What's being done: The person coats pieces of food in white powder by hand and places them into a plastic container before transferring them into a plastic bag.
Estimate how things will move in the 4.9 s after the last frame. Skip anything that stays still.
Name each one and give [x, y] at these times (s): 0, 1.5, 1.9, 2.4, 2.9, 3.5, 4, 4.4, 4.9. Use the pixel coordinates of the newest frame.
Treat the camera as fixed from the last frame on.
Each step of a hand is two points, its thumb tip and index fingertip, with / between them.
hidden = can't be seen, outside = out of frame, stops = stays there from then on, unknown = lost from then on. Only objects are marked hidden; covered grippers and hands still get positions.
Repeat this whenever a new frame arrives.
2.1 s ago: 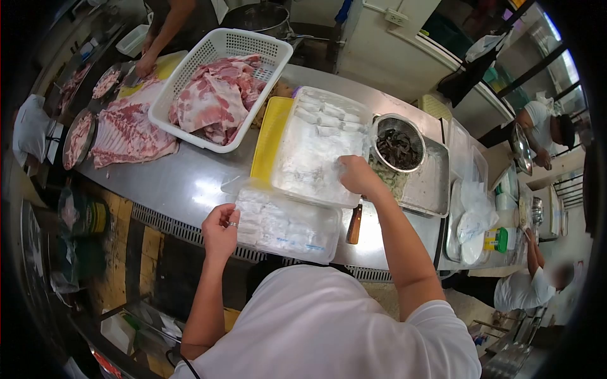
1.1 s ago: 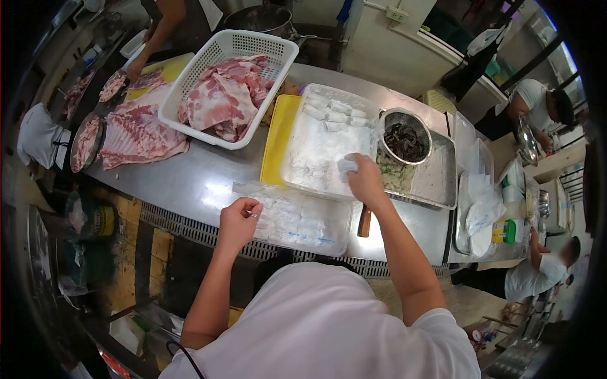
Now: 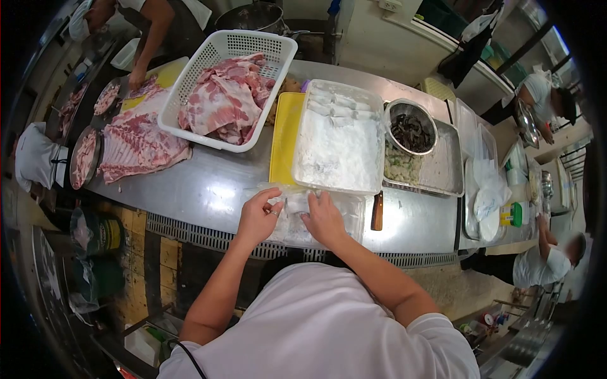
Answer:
second bunch of white powdered food rolls: [341, 121] [338, 122] [342, 146] [339, 160] [353, 157] [337, 164] [348, 192] [301, 219] [298, 219]
left hand: [281, 205]/[280, 193] [302, 222]/[299, 212] [307, 222]/[305, 211] [315, 229]/[314, 218] [333, 242]/[331, 233] [319, 237]/[316, 228] [279, 241]/[277, 233] [275, 247]/[274, 238] [265, 253]/[264, 244]
right hand: [303, 218]/[311, 194] [333, 129]/[337, 122] [344, 152]/[341, 142] [343, 162]/[345, 151] [362, 163]/[353, 157] [337, 171]/[339, 158] [355, 190]/[350, 183] [307, 229]/[312, 212] [303, 234]/[308, 217]

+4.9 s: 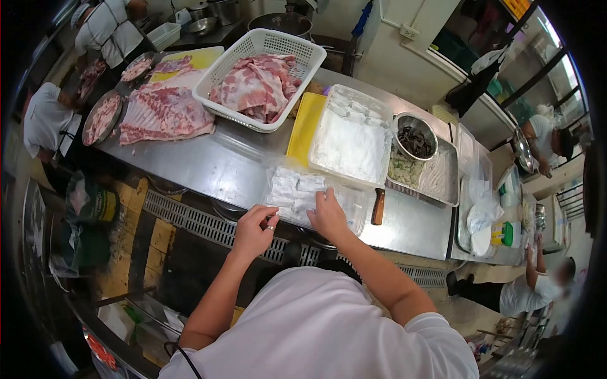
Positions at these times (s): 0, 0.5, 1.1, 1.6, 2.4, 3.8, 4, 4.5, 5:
third bunch of white powdered food rolls: hidden [357, 116] [357, 116] [357, 116] [336, 140] [320, 210] [325, 210] [328, 216] [328, 216]
left hand: [276, 218]/[277, 209] [280, 218]/[279, 209] [304, 206]/[303, 197] [306, 206]/[304, 199] [315, 207]/[313, 200] [277, 216]/[277, 208] [280, 216]/[279, 208] [317, 206]/[317, 198] [317, 205]/[316, 198]
right hand: [310, 213]/[318, 197] [310, 212]/[319, 196] [323, 209]/[328, 193] [336, 178]/[332, 173] [335, 146]/[336, 138] [318, 215]/[320, 207] [323, 213]/[325, 204] [344, 141]/[339, 131] [334, 120]/[335, 112]

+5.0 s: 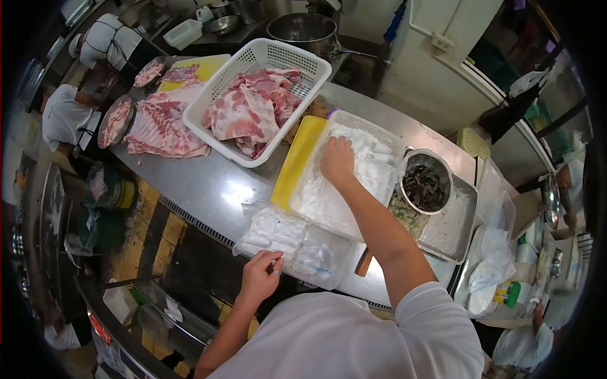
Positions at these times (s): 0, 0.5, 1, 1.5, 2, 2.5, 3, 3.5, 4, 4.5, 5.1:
fourth bunch of white powdered food rolls: [337, 137] [337, 146] [355, 192] [332, 194] [344, 209] [319, 243] [312, 239] stops
fifth bunch of white powdered food rolls: hidden hidden hidden hidden hidden hidden hidden [381, 157] [360, 139] [332, 157] [350, 197]
left hand: [282, 261]/[282, 253] [285, 258]/[286, 251] [273, 261]/[274, 254] [277, 264]/[278, 257] [267, 270]/[269, 263] [270, 271]/[272, 264] [267, 272]/[269, 266] [283, 264]/[285, 257] [288, 264]/[288, 257] [287, 261]/[287, 254] [283, 264]/[284, 257]
right hand: [330, 155]/[333, 145] [337, 156]/[336, 148] [356, 200]/[359, 184] [329, 196]/[340, 188] [347, 214]/[345, 200] [320, 246]/[318, 235] [314, 255]/[324, 238] [333, 234]/[340, 222] [353, 147]/[357, 140] [333, 160]/[335, 152] [349, 199]/[353, 185]

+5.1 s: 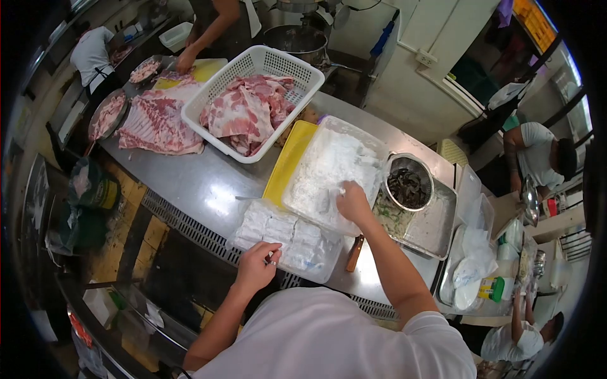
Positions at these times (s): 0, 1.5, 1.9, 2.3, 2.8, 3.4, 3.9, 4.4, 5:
fifth bunch of white powdered food rolls: [340, 192] [299, 250] stops
sixth bunch of white powdered food rolls: hidden [369, 162] [369, 162] [364, 152] [306, 181] [344, 199] [339, 200] [305, 250] [306, 262]
left hand: [278, 254]/[279, 247] [264, 266]/[267, 259] [273, 257]/[275, 250] [280, 251]/[282, 244] [283, 245]/[284, 238] [269, 249]/[270, 243] [260, 255]/[260, 248] [257, 258]/[259, 251] [258, 264]/[262, 258]
right hand: [338, 196]/[342, 184] [295, 264]/[310, 250] [351, 198]/[355, 190] [359, 161]/[362, 154] [310, 187]/[307, 179] [341, 206]/[347, 197] [339, 208]/[345, 199] [301, 257]/[305, 251] [300, 268]/[310, 265]

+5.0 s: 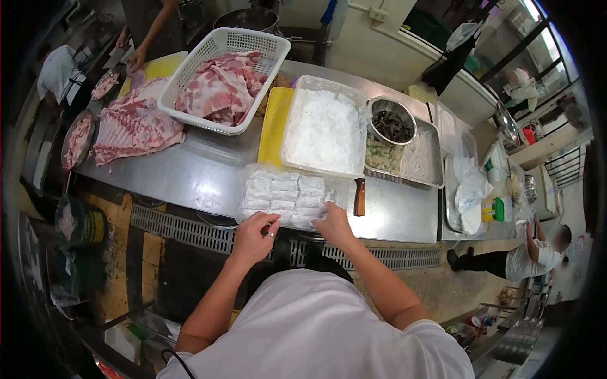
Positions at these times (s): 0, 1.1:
sixth bunch of white powdered food rolls: [321, 211] [335, 208]
left hand: [276, 224]/[278, 216] [272, 211]/[270, 203]
right hand: [316, 220]/[324, 215] [346, 122]/[345, 116]

